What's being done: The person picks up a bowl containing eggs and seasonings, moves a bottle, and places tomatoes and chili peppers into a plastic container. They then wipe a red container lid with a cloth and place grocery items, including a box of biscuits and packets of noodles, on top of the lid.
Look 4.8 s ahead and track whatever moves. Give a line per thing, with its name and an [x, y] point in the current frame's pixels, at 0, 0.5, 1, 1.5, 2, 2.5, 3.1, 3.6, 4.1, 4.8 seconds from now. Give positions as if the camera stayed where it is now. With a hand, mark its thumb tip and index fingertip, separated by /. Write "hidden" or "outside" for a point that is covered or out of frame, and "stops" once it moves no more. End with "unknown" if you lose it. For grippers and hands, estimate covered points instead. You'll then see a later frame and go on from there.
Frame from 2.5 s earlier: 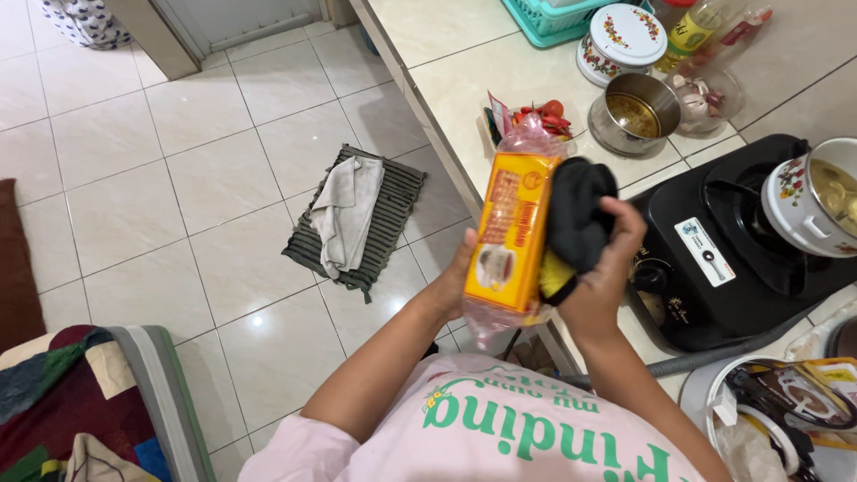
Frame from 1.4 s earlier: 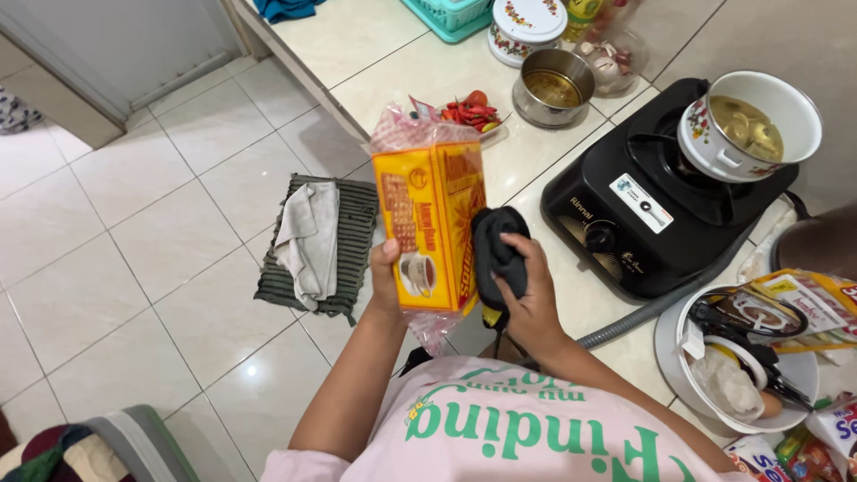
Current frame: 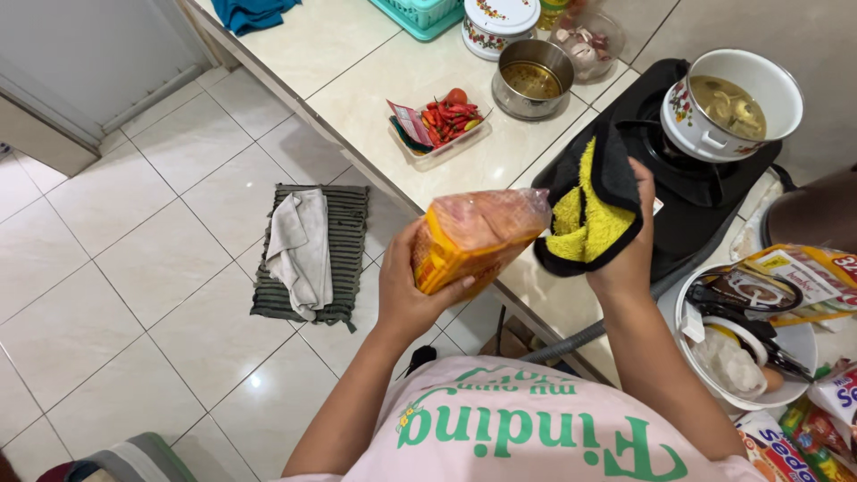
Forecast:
yellow Square Puff biscuit pack: [479, 238] [462, 267] [398, 217] [416, 207] [376, 186] [465, 223] [656, 352] [773, 471] outside outside
black and yellow cloth: [589, 204] [513, 233] [565, 221] [482, 226] [491, 222] [523, 244] stops
left hand: [471, 281]/[424, 220] [469, 297]/[439, 242] [360, 220]/[383, 202] [389, 210]/[422, 195] [340, 186]/[373, 171] [445, 215]/[443, 190] [676, 334]/[673, 309] [814, 473]/[804, 421] outside outside
right hand: [602, 185]/[613, 160] [500, 255]/[510, 204] [574, 206]/[574, 179] [472, 233]/[482, 198] [493, 235]/[488, 202] [574, 242]/[553, 223] [676, 425]/[731, 395] outside outside outside

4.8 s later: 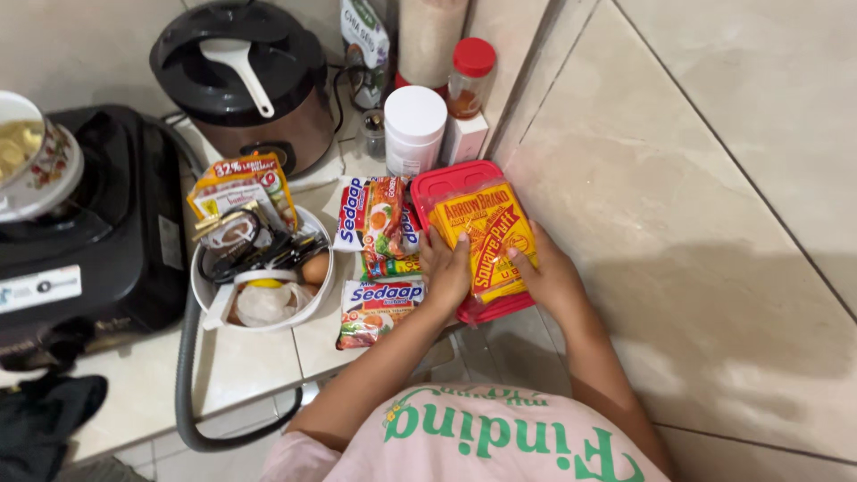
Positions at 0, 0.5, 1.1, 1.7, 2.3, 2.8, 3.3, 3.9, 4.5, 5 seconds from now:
yellow Square Puff biscuit pack: [485, 241] [485, 226] [480, 219] [472, 219] stops
Sedaap instant noodle packet: [379, 312] [379, 312] [379, 312] [352, 312] [360, 322] [360, 190] [358, 205] [362, 204] [370, 232] [383, 238]
Sedaap instant noodle packet: [374, 214] [374, 214] [374, 214] [374, 214] [374, 214] [343, 217] [369, 251] [371, 252] [373, 281] [385, 293]
green food packet: [388, 265] [388, 265] [388, 265] [388, 265] [388, 265] [388, 265] [388, 265] [388, 265] [373, 296] [393, 297]
left hand: [464, 238]/[430, 230] [443, 239]/[430, 225] [306, 259]/[316, 242] [266, 268]/[278, 262] [255, 268]/[259, 258] [318, 192]/[326, 184] [352, 213]/[338, 186] [349, 206]/[334, 188] [358, 239]/[346, 212] [372, 254]/[351, 221]
right hand: [510, 250]/[526, 222] [470, 261]/[470, 228] [474, 250]/[476, 228] [363, 356]/[346, 304] [363, 367]/[368, 298] [343, 212]/[383, 174] [373, 216]/[389, 178] [377, 214]/[399, 187] [379, 252]/[408, 218] [395, 259]/[415, 220]

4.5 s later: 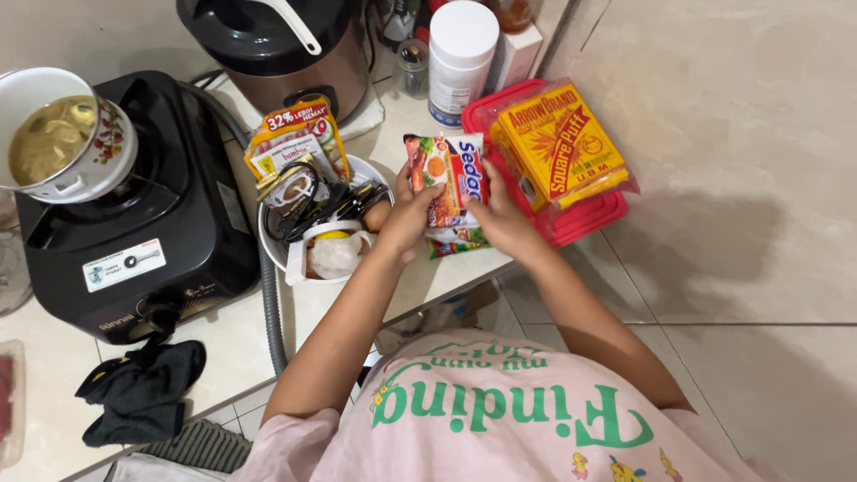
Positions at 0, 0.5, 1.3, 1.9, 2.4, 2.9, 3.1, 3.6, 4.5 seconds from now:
yellow Square Puff biscuit pack: [560, 145] [560, 145] [560, 145] [560, 145] [562, 144] [553, 141] [549, 144] [552, 150] [516, 161]
Sedaap instant noodle packet: [446, 178] [467, 180] [459, 188] [457, 198] [474, 178] [466, 178] [463, 181] [470, 180] [490, 161]
Sedaap instant noodle packet: [450, 230] [469, 239] hidden hidden hidden hidden hidden hidden [449, 189]
green food packet: [458, 244] [485, 240] [470, 243] [442, 204] [420, 173] [413, 175] [410, 178] [415, 177] [428, 193]
left hand: [438, 186]/[415, 161] [461, 198]/[426, 169] [455, 206]/[416, 172] [450, 205]/[427, 182] [454, 180]/[429, 177] [446, 177]/[417, 177] [442, 175]/[410, 178] [427, 201]/[412, 190] [281, 362]/[263, 326]
right hand: [463, 196]/[484, 159] [487, 200]/[501, 158] [482, 213]/[501, 173] [509, 230]/[527, 186] [591, 189]/[612, 153] [530, 197]/[534, 163] [539, 198]/[536, 168] [586, 191]/[580, 170] [389, 282]/[377, 252]

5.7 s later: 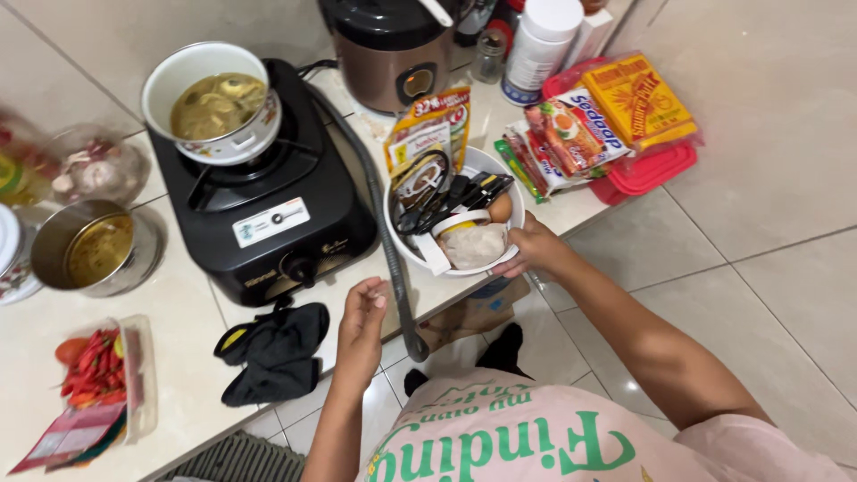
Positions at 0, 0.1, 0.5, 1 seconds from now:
white bowl with eggs and seasonings: [454, 212] [457, 212] [540, 178] [642, 108]
left hand: [382, 298]/[382, 280] [390, 288]/[382, 265] [484, 225]/[455, 183] [582, 144]/[557, 105]
right hand: [508, 233]/[508, 214] [521, 234]/[511, 214] [614, 209]/[590, 189] [713, 134]/[680, 134]

